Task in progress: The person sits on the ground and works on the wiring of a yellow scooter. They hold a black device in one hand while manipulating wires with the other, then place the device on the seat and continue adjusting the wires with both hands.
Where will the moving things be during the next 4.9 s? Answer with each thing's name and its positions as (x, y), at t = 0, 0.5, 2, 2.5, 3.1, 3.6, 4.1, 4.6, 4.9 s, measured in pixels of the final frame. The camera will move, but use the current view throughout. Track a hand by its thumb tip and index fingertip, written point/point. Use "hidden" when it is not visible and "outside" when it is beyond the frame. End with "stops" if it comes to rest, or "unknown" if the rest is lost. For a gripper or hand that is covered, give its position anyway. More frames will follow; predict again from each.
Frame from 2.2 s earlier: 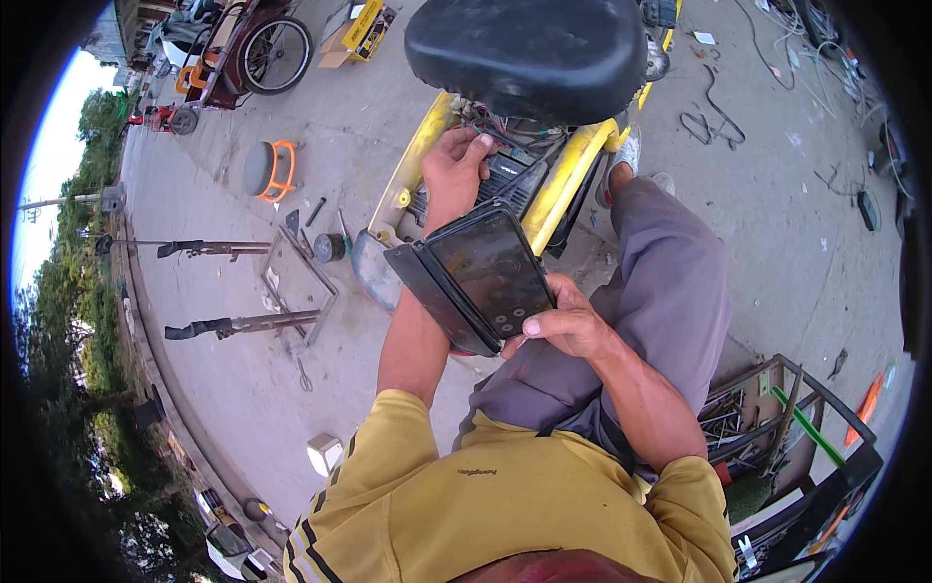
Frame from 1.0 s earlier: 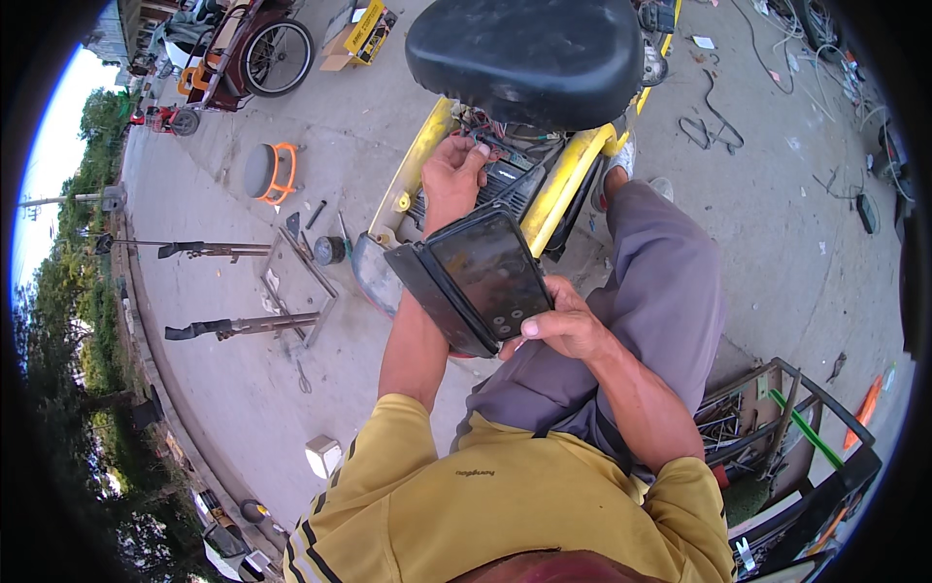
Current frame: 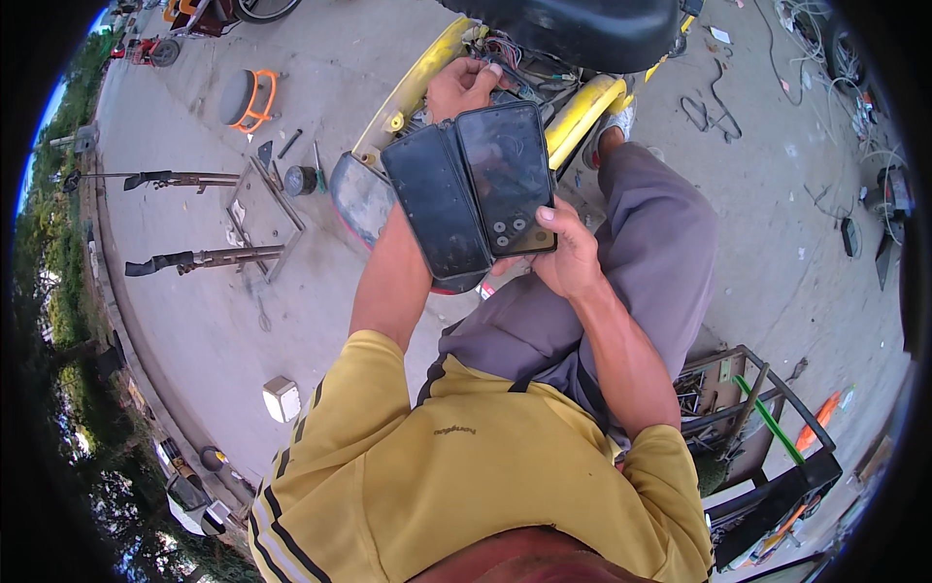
left hand: (495, 68)/(494, 72) (495, 70)/(494, 71) (487, 81)/(486, 79) (485, 84)/(488, 74) (490, 81)/(489, 74) (489, 82)/(489, 78) (483, 87)/(484, 85) (487, 81)/(488, 77) (489, 80)/(490, 78)
right hand: (547, 211)/(504, 190) (544, 209)/(508, 185) (532, 225)/(498, 184) (531, 233)/(496, 188) stops

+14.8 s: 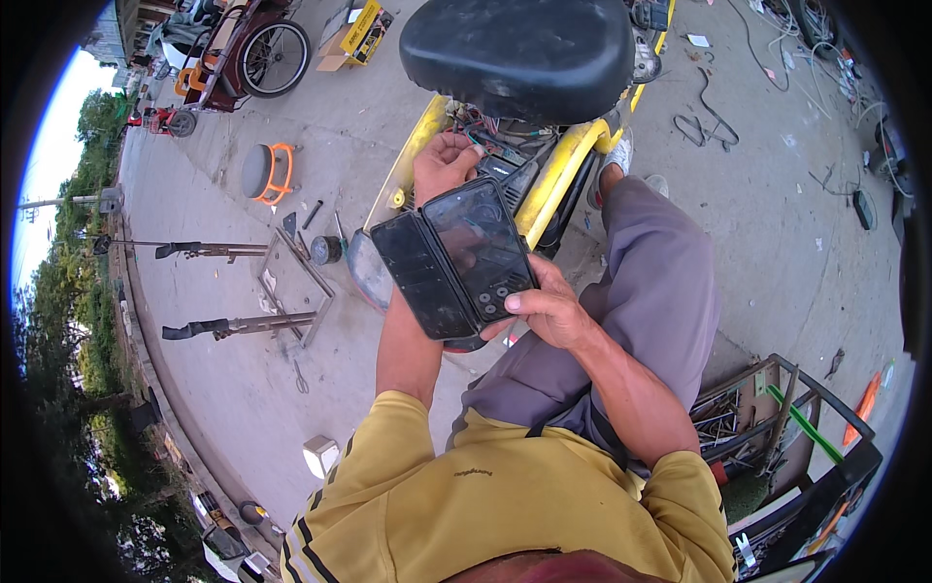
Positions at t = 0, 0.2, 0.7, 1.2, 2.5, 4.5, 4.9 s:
right hand: (513, 302)/(481, 261) (512, 302)/(482, 263) (511, 301)/(481, 264) (511, 305)/(481, 264) (511, 303)/(480, 268) (528, 276)/(494, 252) (533, 275)/(506, 251)

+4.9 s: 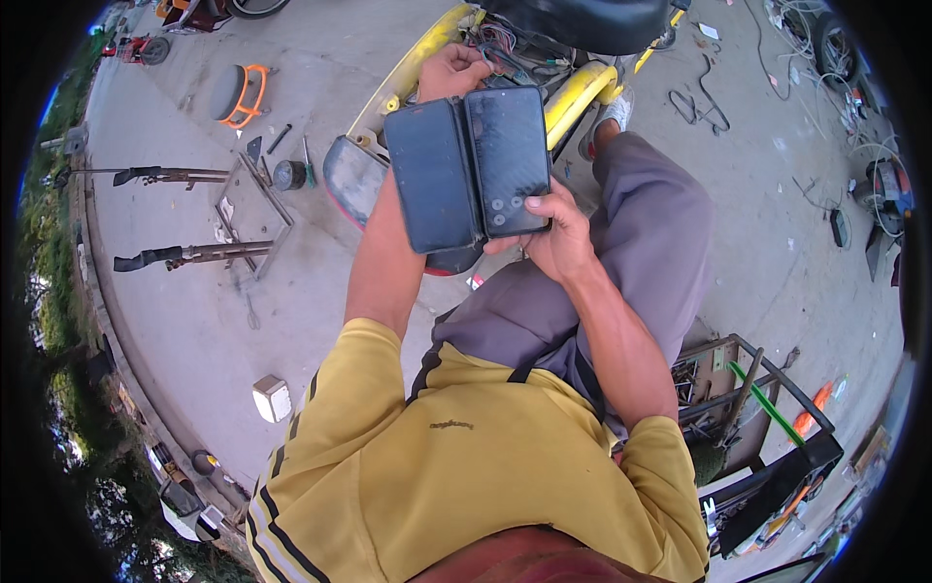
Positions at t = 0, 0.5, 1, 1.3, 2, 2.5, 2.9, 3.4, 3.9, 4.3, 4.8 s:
right hand: (536, 197)/(505, 171) (538, 191)/(506, 172) (528, 196)/(501, 160) (520, 215)/(500, 160) stops

